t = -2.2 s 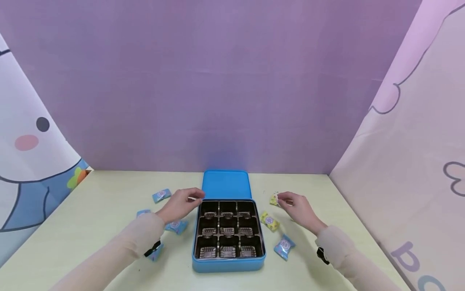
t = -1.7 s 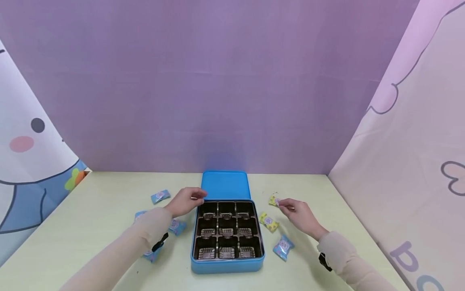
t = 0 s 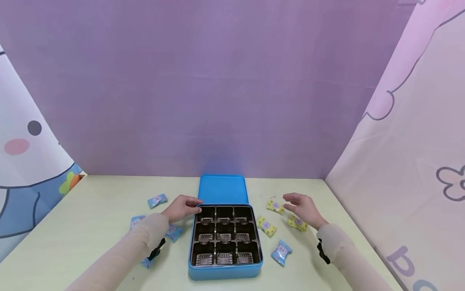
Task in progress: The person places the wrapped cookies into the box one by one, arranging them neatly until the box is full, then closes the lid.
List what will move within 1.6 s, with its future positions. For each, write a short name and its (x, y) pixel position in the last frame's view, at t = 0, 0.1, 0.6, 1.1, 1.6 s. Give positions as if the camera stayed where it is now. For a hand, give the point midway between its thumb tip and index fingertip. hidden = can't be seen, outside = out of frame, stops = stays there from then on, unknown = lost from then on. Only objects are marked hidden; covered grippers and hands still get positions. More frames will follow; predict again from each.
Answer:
right hand: (282, 202) (281, 201) (274, 201) (274, 205) (273, 208)

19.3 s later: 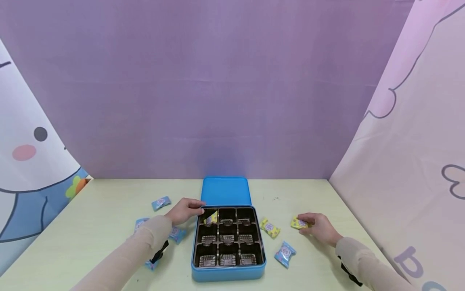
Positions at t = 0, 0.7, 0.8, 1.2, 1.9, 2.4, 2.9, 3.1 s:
yellow wrapped cookie: (300, 223) (301, 221) (300, 221) (300, 219) (294, 214) (290, 212) (281, 213) (279, 211)
right hand: (297, 225) (296, 223) (296, 223) (295, 220) (290, 215) (286, 214) (278, 215) (274, 214)

